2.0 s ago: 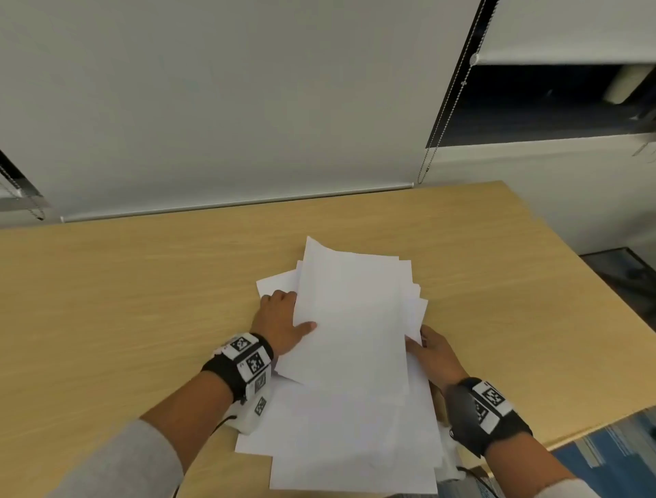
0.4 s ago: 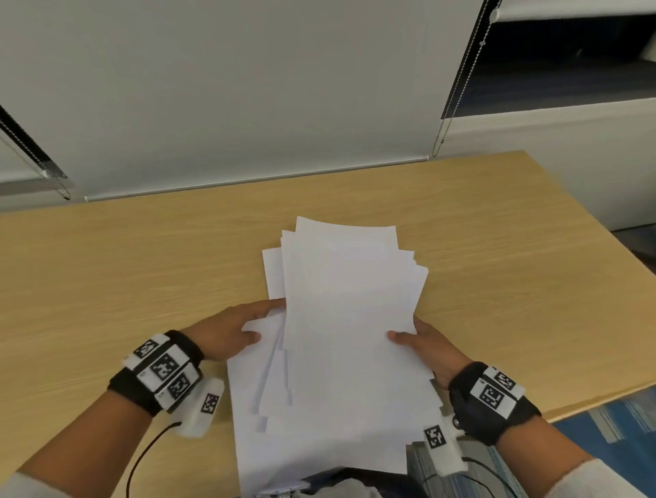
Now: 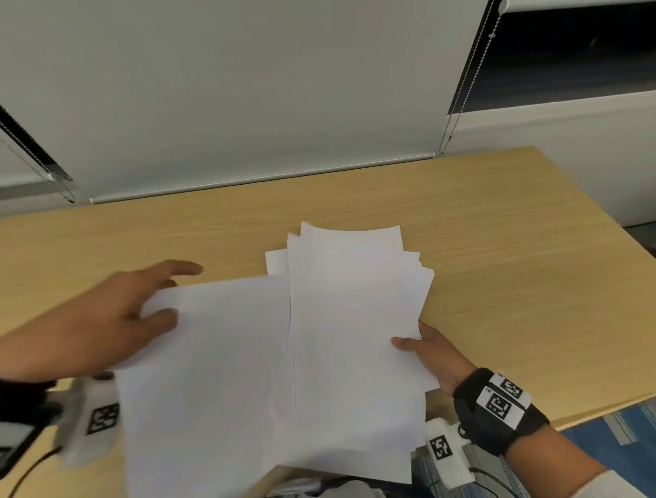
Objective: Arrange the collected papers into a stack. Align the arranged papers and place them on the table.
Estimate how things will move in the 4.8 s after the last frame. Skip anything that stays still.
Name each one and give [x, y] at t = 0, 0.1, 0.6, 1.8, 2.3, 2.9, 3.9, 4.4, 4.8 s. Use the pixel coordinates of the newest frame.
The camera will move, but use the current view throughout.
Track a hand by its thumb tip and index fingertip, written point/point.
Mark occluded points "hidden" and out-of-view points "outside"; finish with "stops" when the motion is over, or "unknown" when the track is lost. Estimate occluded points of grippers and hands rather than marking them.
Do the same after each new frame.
stack of white papers: [351, 351] [346, 353] [344, 359] [310, 282] [221, 150] [213, 279] [201, 285] [224, 285] [221, 290]
single white paper sheet: [203, 385] [166, 364] [250, 139] hidden hidden hidden hidden hidden hidden
left hand: [173, 310]/[202, 273] [133, 309]/[154, 260] [233, 291]/[246, 266] [257, 291]/[267, 274] [167, 212]/[172, 209] [6, 264]/[104, 213] [30, 310]/[98, 243] [93, 291]/[153, 273] [95, 302]/[145, 277]
right hand: [391, 338]/[393, 321] [392, 338]/[393, 321] [392, 339]/[392, 323] [365, 307]/[368, 260] [310, 217]/[321, 182] [288, 263]/[315, 213] [278, 287]/[299, 238] [280, 311]/[302, 261] [280, 315]/[303, 269]

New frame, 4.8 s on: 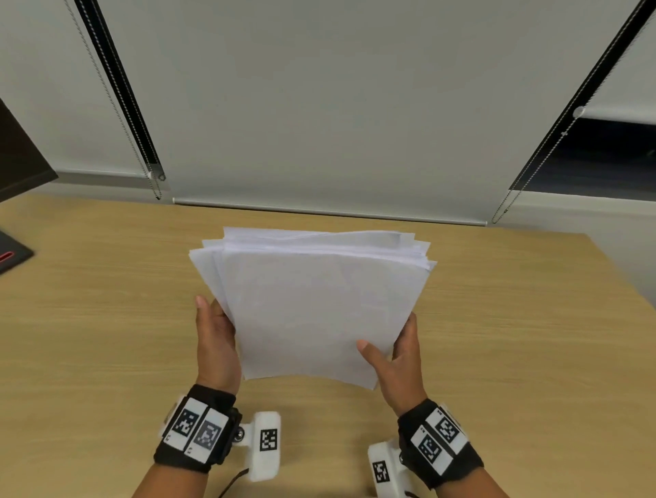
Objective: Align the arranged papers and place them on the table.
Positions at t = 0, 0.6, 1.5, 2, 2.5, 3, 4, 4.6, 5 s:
stack of white papers: [311, 308] [311, 312] [308, 297] [318, 306] [319, 271] [321, 280] [320, 285] [320, 275] [318, 274]
left hand: [205, 295]/[249, 282] [169, 263]/[240, 254] [226, 311]/[253, 301] [255, 298]/[250, 264] [266, 266]/[258, 234] [213, 228]/[258, 226] [224, 266]/[255, 258] [233, 261]/[237, 238] [239, 203]/[261, 222]
right hand: [357, 343]/[384, 305] [368, 307]/[393, 265] [355, 345]/[369, 310] [364, 316]/[384, 286] [368, 286]/[385, 263] [380, 259]/[392, 232] [368, 305]/[380, 270] [370, 297]/[381, 267] [375, 248]/[388, 224]

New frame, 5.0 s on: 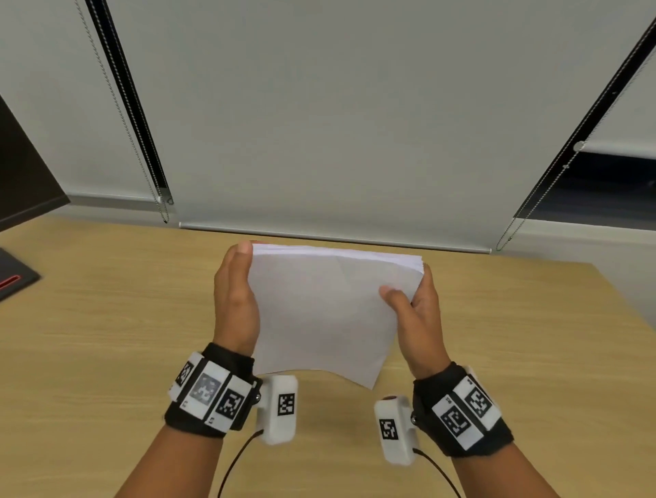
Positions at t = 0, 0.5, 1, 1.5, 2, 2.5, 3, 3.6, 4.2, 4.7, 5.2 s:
stack of white papers: [326, 311] [330, 310] [328, 312] [323, 313] [328, 312] [325, 313] [329, 318] [318, 315] [325, 276] [306, 285] [104, 309]
left hand: [250, 241]/[270, 257] [258, 238]/[268, 252] [256, 235]/[273, 253] [248, 273]/[264, 257] [240, 244]/[263, 261] [235, 242]/[258, 261] [244, 243]/[258, 266] [255, 286]/[266, 269] [272, 292]/[263, 263] [256, 310]/[256, 279] [24, 309]/[36, 303]
right hand: [383, 284]/[396, 261] [403, 251]/[392, 267] [400, 244]/[390, 250] [405, 276]/[406, 255] [416, 258]/[394, 262] [414, 258]/[396, 265] [414, 261]/[397, 274] [367, 321]/[383, 280] [370, 300]/[386, 273] [349, 313]/[356, 290] [147, 323]/[159, 315]

